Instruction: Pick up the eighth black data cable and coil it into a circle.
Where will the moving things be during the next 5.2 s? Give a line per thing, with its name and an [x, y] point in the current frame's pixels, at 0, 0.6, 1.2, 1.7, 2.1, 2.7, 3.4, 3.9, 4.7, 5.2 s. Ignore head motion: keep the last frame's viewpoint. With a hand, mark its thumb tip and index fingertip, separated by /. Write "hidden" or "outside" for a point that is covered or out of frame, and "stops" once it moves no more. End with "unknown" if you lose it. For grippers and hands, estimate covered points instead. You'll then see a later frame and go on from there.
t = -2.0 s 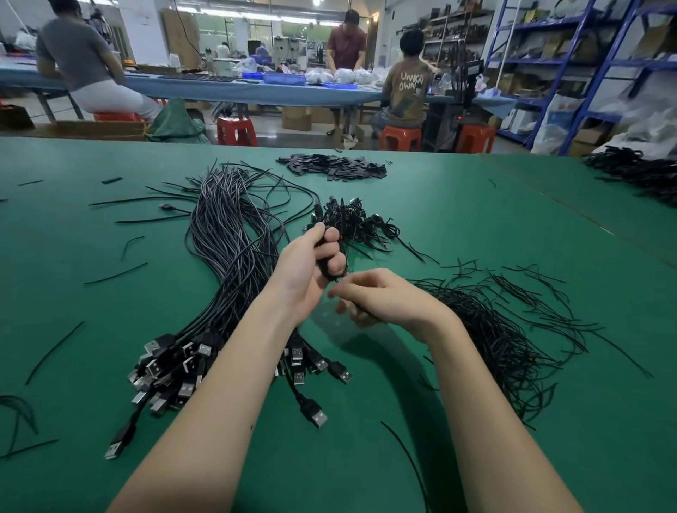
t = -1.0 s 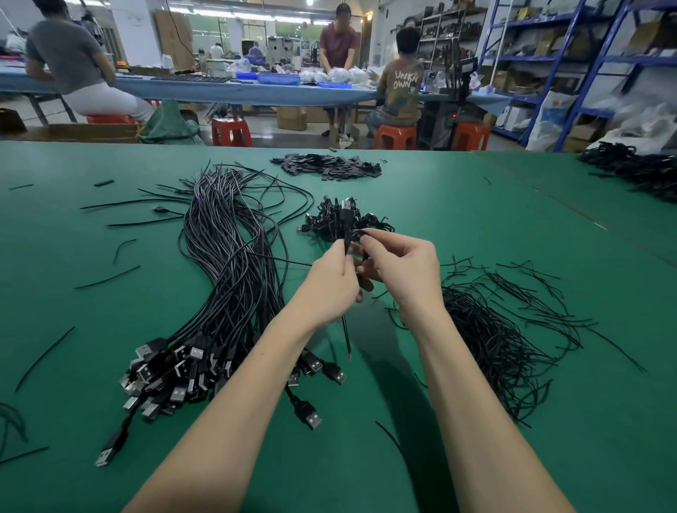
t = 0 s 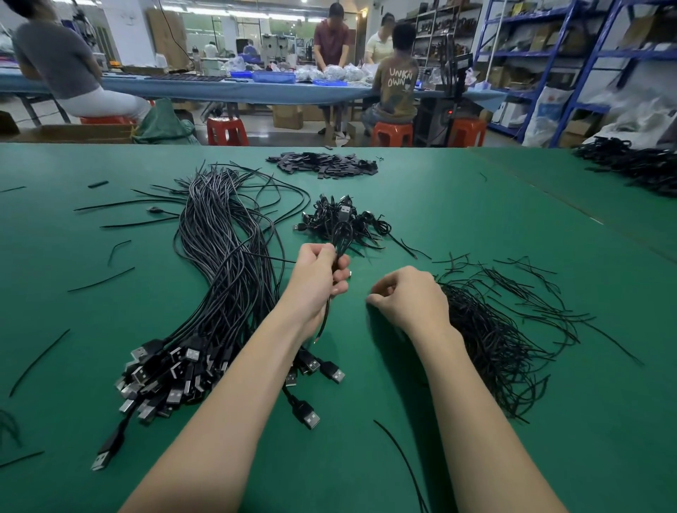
black USB data cable: [338, 252] [339, 249] [341, 249] [341, 253] [327, 248] [340, 251] [369, 296] [344, 270] [347, 266] [353, 247]
black twist tie: [372, 299] [369, 246] [342, 245] [340, 257] [336, 265] [347, 261] [369, 282] [358, 259] [353, 255] [358, 248]
left hand: [328, 249]/[330, 252] [329, 243]/[328, 253] [333, 246]/[330, 254] [329, 242]/[330, 255] [318, 239]/[318, 248] [335, 243]/[329, 252] [368, 300]/[361, 295] [357, 271]/[356, 267] [352, 257]/[348, 254] [354, 253]/[350, 234]
right hand: [367, 295]/[372, 292] [381, 239]/[382, 243] [355, 247]/[343, 233] [344, 263]/[331, 248] [340, 260]/[337, 250] [347, 264]/[346, 264] [370, 279]/[386, 263] [363, 266]/[360, 267] [358, 255]/[357, 254] [356, 253]/[360, 250]

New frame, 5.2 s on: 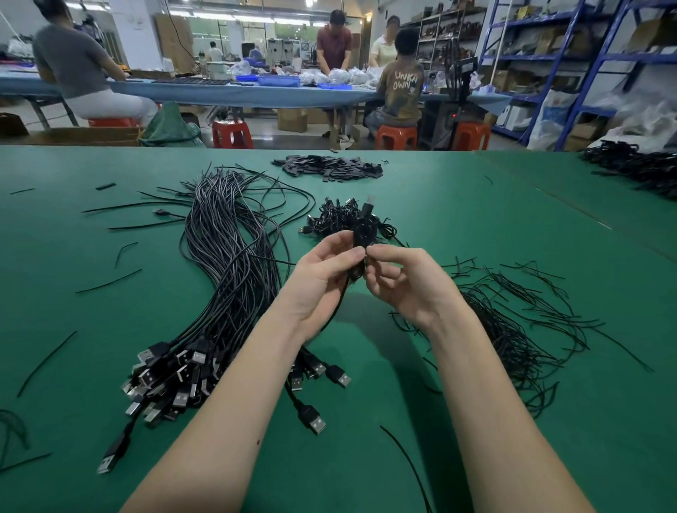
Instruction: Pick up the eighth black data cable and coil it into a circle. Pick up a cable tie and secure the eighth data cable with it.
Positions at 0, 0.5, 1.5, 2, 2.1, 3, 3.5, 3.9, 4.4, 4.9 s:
black USB data cable: [360, 250] [346, 256] [337, 258] [333, 258] [335, 259] [338, 264] [356, 268] [342, 228] [352, 210] hidden
black twist tie: [365, 251] [352, 253] [346, 252] [343, 252] [345, 253] [347, 258] [360, 265] hidden hidden hidden
black USB data cable: [286, 263] [286, 263] [286, 263] [286, 263] [286, 263] [286, 263] [286, 263] [286, 263] [286, 263] [355, 272]
left hand: [361, 256]/[357, 237] [350, 251]/[345, 240] [343, 250]/[337, 242] [341, 251]/[335, 243] [342, 252]/[336, 244] [342, 256]/[339, 252] [356, 268]/[346, 259] [345, 233]/[343, 227] [357, 204]/[345, 197] [322, 281]/[322, 268]
right hand: [363, 257]/[366, 253] [354, 262]/[359, 242] [351, 262]/[352, 251] [354, 251]/[355, 254] [350, 260]/[355, 256] [352, 260]/[355, 263] [363, 259]/[361, 263] [376, 260]/[355, 274] [369, 263]/[351, 283] [372, 264]/[353, 282]

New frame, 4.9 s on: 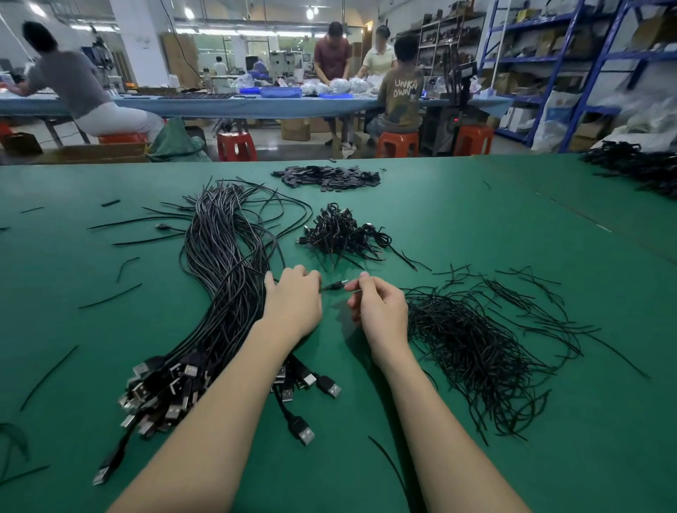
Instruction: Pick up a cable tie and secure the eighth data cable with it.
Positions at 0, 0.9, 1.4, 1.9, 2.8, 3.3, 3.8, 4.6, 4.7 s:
black USB data cable: [331, 287] [313, 269] [323, 292] [362, 267] [334, 265] [287, 269] [321, 277] [298, 273] [287, 265]
left hand: [316, 291]/[316, 278] [295, 226]/[299, 239] [268, 226]/[272, 249] [355, 269]/[368, 306] [331, 261]/[344, 295] [281, 220]/[311, 224] [308, 229]/[322, 258] [289, 237]/[323, 236] [283, 234]/[306, 226]
right hand: [363, 274]/[344, 292] [332, 248]/[301, 272] [342, 298]/[333, 317] [369, 264]/[370, 260] [351, 262]/[353, 256] [326, 311]/[327, 338] [332, 252]/[311, 292] [308, 308]/[300, 294] [310, 294]/[302, 297]

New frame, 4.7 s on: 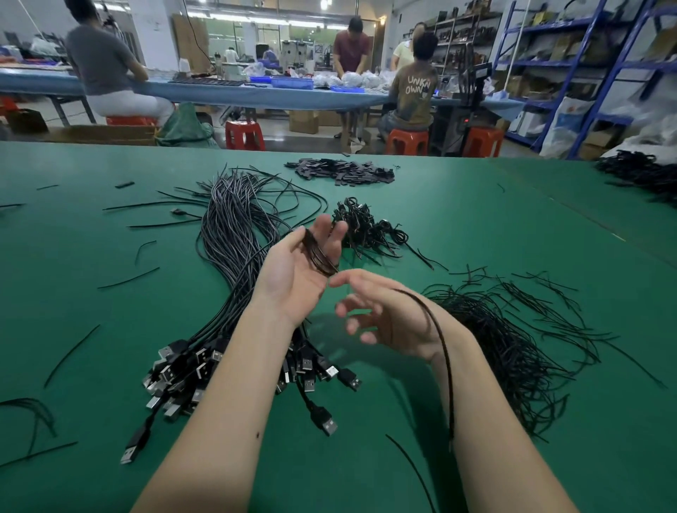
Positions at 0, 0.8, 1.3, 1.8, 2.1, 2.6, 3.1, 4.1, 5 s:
black USB data cable: [319, 256] [320, 254] [358, 269] [362, 251] [368, 251] [380, 266] [378, 268] [364, 262] [366, 264]
black twist tie: hidden hidden hidden hidden hidden hidden [413, 301] [383, 229] [374, 270]
left hand: [309, 226]/[333, 218] [313, 229]/[339, 228] [341, 229]/[342, 251] [356, 246]/[365, 260] [364, 254]/[372, 262] [373, 261]/[372, 266] [363, 267]/[364, 272] [352, 262]/[353, 262] [362, 253]/[363, 261]
right hand: [337, 287]/[328, 289] [348, 316]/[325, 298] [361, 256]/[356, 251] [366, 249]/[370, 246] [370, 240]/[371, 239] [383, 246]/[379, 253] [411, 309]/[408, 289] [387, 236]/[391, 231] [378, 268]/[374, 271]

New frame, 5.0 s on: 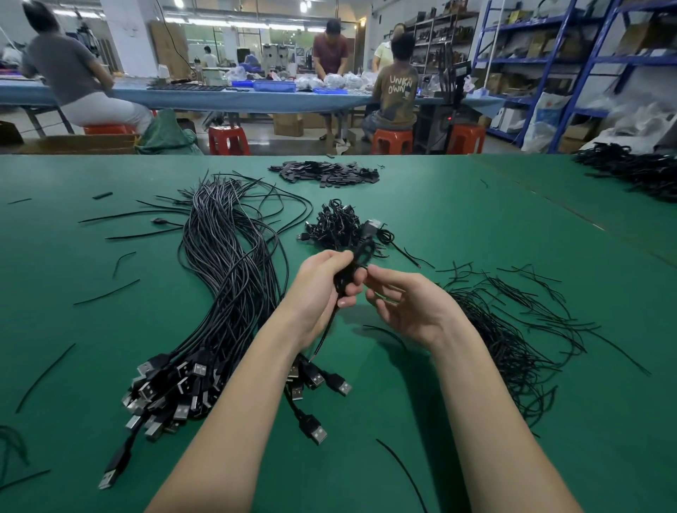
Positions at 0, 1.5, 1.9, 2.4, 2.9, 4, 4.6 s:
black USB data cable: [351, 267] [348, 274] [347, 266] [334, 262] [331, 264] stops
black twist tie: [360, 272] [362, 262] [355, 253] [344, 253] [340, 258] [340, 262] [336, 263]
left hand: [347, 255]/[348, 263] [358, 273]/[363, 263] [350, 246]/[353, 248] [342, 247]/[336, 246] [341, 251]/[334, 250] [337, 253]/[331, 256] [333, 255]/[327, 258]
right hand: [364, 270]/[360, 273] [366, 261]/[365, 268] [357, 251]/[360, 253] [348, 267]/[350, 248] [348, 261]/[347, 257] [343, 265]/[338, 272] [343, 266]/[344, 269]

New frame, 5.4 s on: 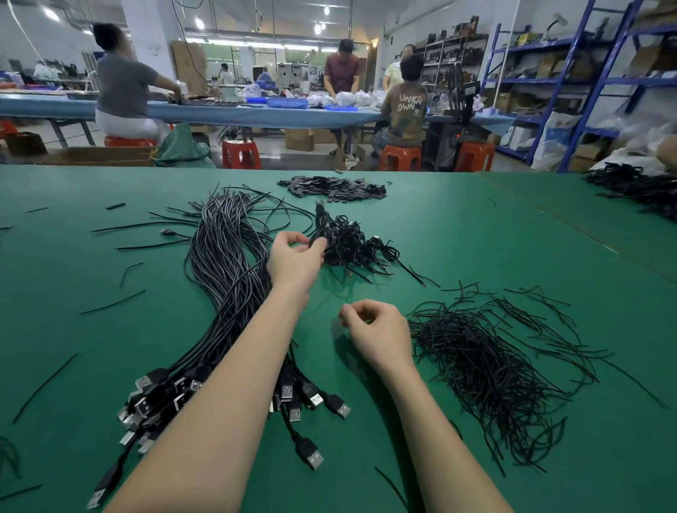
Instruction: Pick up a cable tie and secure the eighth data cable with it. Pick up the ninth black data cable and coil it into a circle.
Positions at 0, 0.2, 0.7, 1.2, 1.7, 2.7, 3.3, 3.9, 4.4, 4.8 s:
black USB data cable: [319, 231] [331, 209] [306, 196] [341, 228] hidden hidden hidden hidden hidden hidden
black USB data cable: [334, 403] [334, 403] [334, 403] [334, 403] [334, 403] [312, 374] [314, 375] [346, 288] [330, 318] [320, 320]
left hand: [323, 242]/[307, 243] [325, 210]/[313, 213] [302, 197]/[298, 197] [346, 225]/[338, 228] [329, 281]/[332, 292] [307, 279]/[322, 294] [309, 279]/[323, 294] [348, 270]/[353, 289] [308, 253]/[308, 273] [296, 277]/[295, 277]
right hand: [346, 304]/[342, 319] [346, 305]/[343, 321] [346, 304]/[343, 321] [345, 306]/[343, 321] [338, 306]/[340, 320] [295, 361]/[308, 369] [301, 363]/[311, 365] [352, 252]/[322, 271] [313, 332]/[329, 358] [324, 318]/[326, 351]

